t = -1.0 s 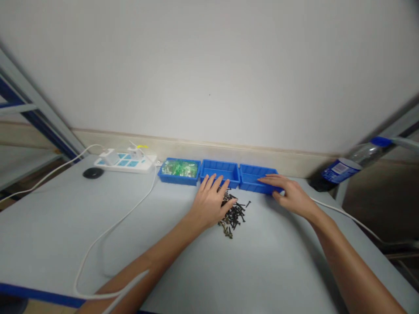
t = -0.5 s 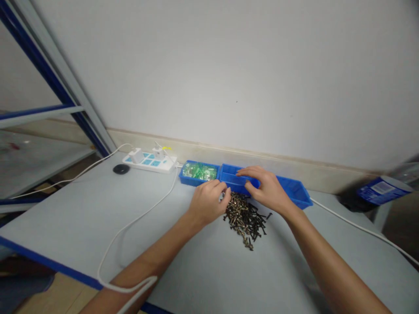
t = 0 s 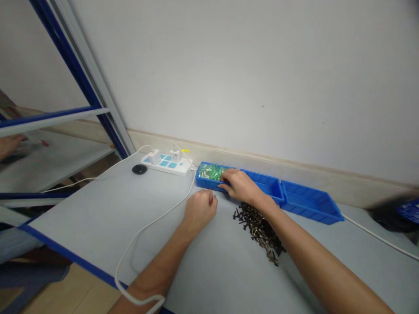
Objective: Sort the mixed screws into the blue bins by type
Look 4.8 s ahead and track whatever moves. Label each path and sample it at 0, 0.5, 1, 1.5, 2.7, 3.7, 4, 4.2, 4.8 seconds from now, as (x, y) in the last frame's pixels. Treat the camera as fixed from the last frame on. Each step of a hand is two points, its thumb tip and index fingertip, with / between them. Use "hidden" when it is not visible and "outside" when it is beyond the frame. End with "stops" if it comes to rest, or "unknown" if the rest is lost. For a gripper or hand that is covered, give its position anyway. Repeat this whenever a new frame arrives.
blue plastic bin: (215, 178) (230, 187) (270, 195) (278, 201) (216, 158) (223, 177) stops
left hand: (213, 196)/(213, 205) (243, 199)/(232, 177) (273, 221)/(254, 170) (275, 223)/(270, 177) (222, 185)/(223, 181) (236, 191)/(229, 182) (238, 190)/(237, 182) (237, 187)/(234, 185) (249, 195)/(248, 184)
right hand: (221, 185)/(224, 185) (250, 208)/(238, 189) (274, 243)/(273, 201) (297, 234)/(289, 236) (229, 171)/(229, 174) (286, 200)/(286, 191) (286, 204)/(285, 192) (287, 205)/(286, 193) (287, 207)/(286, 191)

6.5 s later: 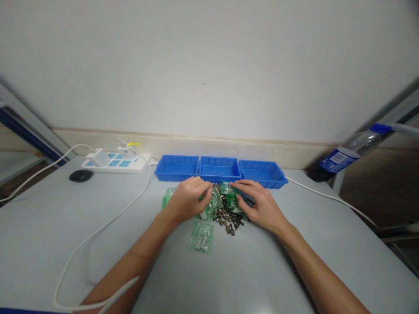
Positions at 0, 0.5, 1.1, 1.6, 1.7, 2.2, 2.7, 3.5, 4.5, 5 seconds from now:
small green screw bag: (227, 188) (230, 185) (178, 172) (171, 170) (171, 170) (171, 170) (171, 170) (171, 170) (171, 170) hidden
small green screw bag: hidden hidden hidden (234, 186) (235, 187) (224, 182) (185, 172) (183, 170) hidden hidden
small green screw bag: hidden hidden hidden hidden hidden hidden (233, 195) (227, 186) (183, 168) (183, 168)
small green screw bag: hidden hidden hidden hidden hidden hidden hidden hidden (235, 193) (227, 178)
left hand: (210, 190)/(212, 192) (220, 190)/(218, 173) (187, 169)/(187, 162) (206, 181)/(210, 178) (210, 183)/(215, 178) (216, 183)/(215, 177) (205, 179)/(205, 176) (221, 187)/(219, 180) (215, 188)/(219, 187) (220, 185)/(216, 177)
right hand: (239, 196)/(229, 185) (242, 187)/(245, 176) (238, 191)/(236, 181) (244, 187)/(237, 181) (245, 186)/(239, 181) (237, 186)/(238, 175) (236, 195)/(229, 186) (237, 191)/(237, 181) (244, 191)/(237, 183) (236, 190)/(236, 181)

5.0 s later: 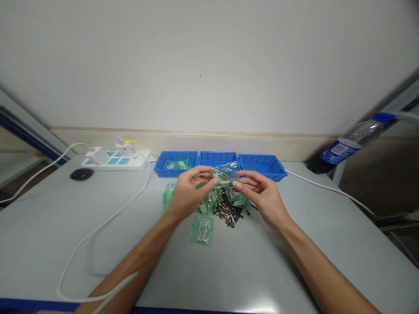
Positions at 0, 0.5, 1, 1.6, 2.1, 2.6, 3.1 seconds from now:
small green screw bag: (225, 173) (183, 166) (176, 165) hidden hidden hidden hidden
small green screw bag: hidden (231, 190) (226, 185) (184, 166) (177, 164) (177, 164) hidden
small green screw bag: hidden hidden hidden (242, 202) (243, 191) (223, 180) (185, 167)
left hand: (218, 179)/(214, 171) (190, 166)/(192, 164) (223, 188)/(223, 179) (189, 166)/(189, 159) (208, 176)/(211, 175) (218, 182)/(216, 175) (189, 169)/(190, 165)
right hand: (235, 184)/(235, 175) (239, 197)/(229, 190) (231, 190)/(232, 178) (250, 210)/(232, 194) (249, 193)/(237, 190) (232, 186)/(235, 168) (200, 253)/(195, 234)

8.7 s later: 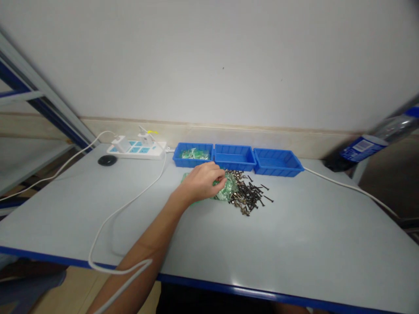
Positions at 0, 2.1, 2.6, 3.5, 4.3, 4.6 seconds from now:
small green screw bag: hidden hidden (220, 181) (228, 169) (199, 155) (187, 151)
left hand: (224, 179)/(219, 185) (212, 172)/(213, 174) (223, 195)/(218, 181) (232, 173)/(227, 172) (209, 162)/(206, 160) (215, 162)/(218, 163)

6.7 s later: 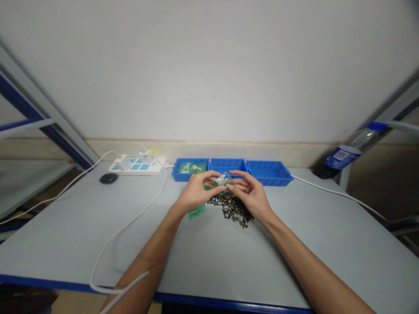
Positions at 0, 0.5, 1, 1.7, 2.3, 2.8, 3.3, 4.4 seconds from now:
small green screw bag: (221, 180) (198, 169) (192, 169) hidden hidden hidden hidden hidden
small green screw bag: hidden hidden (200, 197) (216, 185) (194, 167) (192, 168) (192, 168) hidden
small green screw bag: hidden hidden hidden hidden hidden (198, 201) (198, 189) (195, 168)
left hand: (225, 187)/(223, 178) (192, 178)/(202, 170) (198, 198)/(209, 191) (215, 182)/(213, 170) (190, 178)/(199, 173) (193, 201)/(208, 193) (187, 189)/(204, 182) (196, 174)/(195, 173)
right hand: (229, 186)/(230, 174) (225, 187)/(228, 176) (228, 184)/(229, 175) (221, 193)/(222, 183) (226, 183)/(226, 182) (228, 181)/(227, 182) (228, 182)/(227, 182) (225, 184)/(222, 187)

